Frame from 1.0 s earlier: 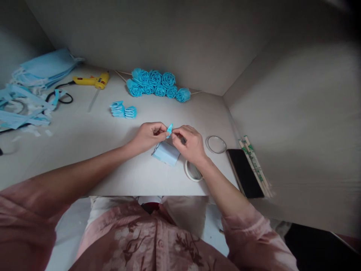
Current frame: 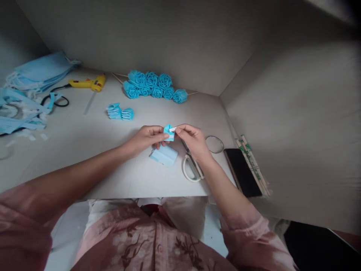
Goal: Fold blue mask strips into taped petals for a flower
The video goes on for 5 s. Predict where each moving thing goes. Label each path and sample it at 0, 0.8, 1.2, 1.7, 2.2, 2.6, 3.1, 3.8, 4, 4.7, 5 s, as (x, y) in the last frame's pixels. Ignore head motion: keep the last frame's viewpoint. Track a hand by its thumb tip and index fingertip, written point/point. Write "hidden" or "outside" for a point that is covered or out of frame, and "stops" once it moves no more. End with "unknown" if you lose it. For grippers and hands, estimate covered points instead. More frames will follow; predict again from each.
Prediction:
left hand: (170, 134)/(167, 139) (171, 138)/(167, 141) (170, 137)/(167, 141) (167, 131)/(167, 135) (169, 133)/(166, 137) (169, 137)/(163, 140) (168, 134)/(162, 137) (166, 132)/(160, 137) (166, 130)/(161, 135) (163, 127)/(164, 121) (167, 135)/(163, 135)
right hand: (175, 129)/(172, 132) (179, 129)/(173, 129) (175, 131)/(169, 131) (172, 135)/(167, 129) (169, 135)/(168, 120) (173, 130)/(170, 120) (176, 128)/(171, 120) (178, 126)/(172, 122) (175, 130)/(172, 123) (177, 127)/(175, 118) (175, 128)/(173, 120)

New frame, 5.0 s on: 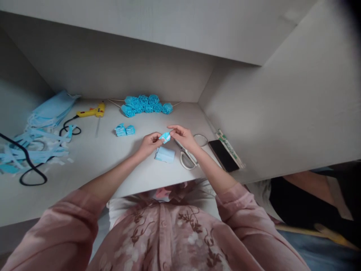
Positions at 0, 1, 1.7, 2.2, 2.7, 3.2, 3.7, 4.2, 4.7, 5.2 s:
folded blue mask petal: (165, 137) (130, 124) (151, 126) (148, 121) (131, 123) (133, 130) (131, 130) (130, 131) (130, 129) hidden
left hand: (166, 140)/(162, 141) (167, 147)/(163, 153) (147, 129)/(148, 125) (141, 122)/(142, 123) (123, 133)/(126, 134) (122, 134)/(129, 130) (124, 138)/(131, 135) (123, 133)/(126, 133) (124, 131)/(125, 129) (124, 131)/(122, 127)
right hand: (170, 134)/(167, 128) (133, 125)/(130, 118) (154, 125)/(150, 117) (151, 118)/(152, 119) (131, 118)/(131, 120) (132, 125)/(131, 125) (133, 126)/(130, 125) (134, 132)/(128, 129) (134, 130)/(128, 126) (161, 116)/(154, 110)

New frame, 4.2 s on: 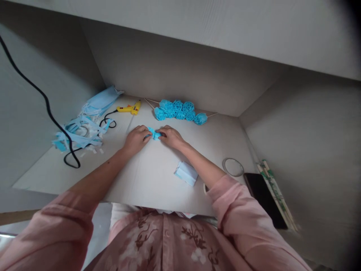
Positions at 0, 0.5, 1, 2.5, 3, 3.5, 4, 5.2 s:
stack of light blue mask pieces: (186, 174) (186, 174) (186, 174) (182, 158) (180, 161) (180, 160) (173, 164) (173, 164)
white and blue mask piece: hidden hidden hidden (184, 151) (195, 142) (194, 143) (182, 159) (179, 171)
left hand: (150, 136)/(152, 136) (151, 135)/(152, 132) (151, 135)/(150, 130) (184, 156)/(183, 143) (182, 157)/(183, 144) (182, 159)/(178, 148) (165, 171)/(162, 156) (167, 170)/(167, 156)
right hand: (160, 137)/(155, 133) (161, 135)/(156, 129) (194, 131)/(188, 122) (187, 151)/(188, 152) (204, 141)/(199, 142) (204, 144)/(197, 143) (190, 155)/(181, 152) (189, 171)/(182, 167)

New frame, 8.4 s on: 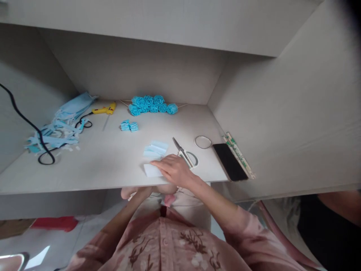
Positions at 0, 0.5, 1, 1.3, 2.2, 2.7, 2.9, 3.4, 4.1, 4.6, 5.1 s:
white and blue mask piece: (153, 170) (173, 153) (168, 139) (165, 125) (161, 142) (156, 135) (156, 136) (155, 133) (148, 126) (151, 127) (152, 127)
right hand: (161, 167)/(152, 164) (178, 149)/(172, 148) (166, 125)/(159, 118) (165, 120)/(165, 121) (160, 135)/(161, 138) (158, 131)/(158, 133) (158, 130)/(157, 131) (157, 131)/(157, 126) (161, 130)/(155, 127) (157, 131)/(156, 132) (159, 130)/(158, 125)

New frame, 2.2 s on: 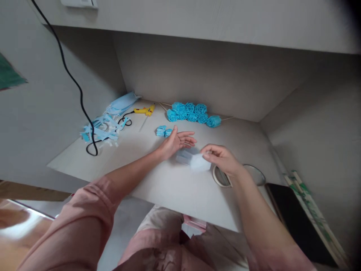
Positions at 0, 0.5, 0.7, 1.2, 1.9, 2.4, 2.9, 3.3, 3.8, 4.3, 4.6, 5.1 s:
white and blue mask piece: (200, 163) (193, 151) (192, 152) (192, 147) (186, 139) (188, 140) (189, 140) (190, 139) (193, 140) (195, 137) stops
left hand: (178, 125)/(195, 135) (184, 128)/(197, 137) (194, 141)/(198, 139) (194, 144)/(194, 146) (189, 135)/(190, 139) (192, 143)/(192, 134) (192, 140)/(193, 134) (193, 143)/(192, 131) (193, 142)/(191, 125) (195, 143)/(192, 149) (195, 142)/(195, 146) (194, 140)/(195, 145)
right hand: (201, 155)/(199, 156) (198, 148)/(195, 148) (197, 146)/(194, 146) (196, 147)/(195, 139) (200, 147)/(194, 141) (196, 147)/(194, 147) (198, 145)/(197, 139) (197, 145)/(198, 136) (195, 145)/(199, 131) stops

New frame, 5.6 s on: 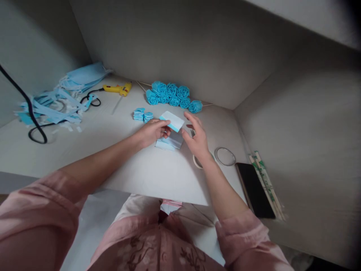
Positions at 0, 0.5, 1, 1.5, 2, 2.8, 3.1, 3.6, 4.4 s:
white and blue mask piece: (172, 121) (173, 125) (175, 128) (173, 123) (172, 122) (173, 123) (176, 123) (178, 124) (180, 135)
left hand: (173, 122)/(170, 128) (173, 126)/(169, 134) (175, 129)/(171, 137) (172, 123)/(171, 130) (174, 124)/(172, 130) (175, 128)/(170, 136) (177, 129)/(173, 136) (174, 125)/(171, 130) (177, 133)/(172, 139)
right hand: (182, 130)/(182, 114) (177, 132)/(173, 132) (182, 126)/(181, 118) (182, 132)/(180, 116) (176, 135)/(172, 123) (179, 129)/(178, 130) (179, 128)/(182, 119) (176, 130)/(177, 123) (178, 129)/(179, 130)

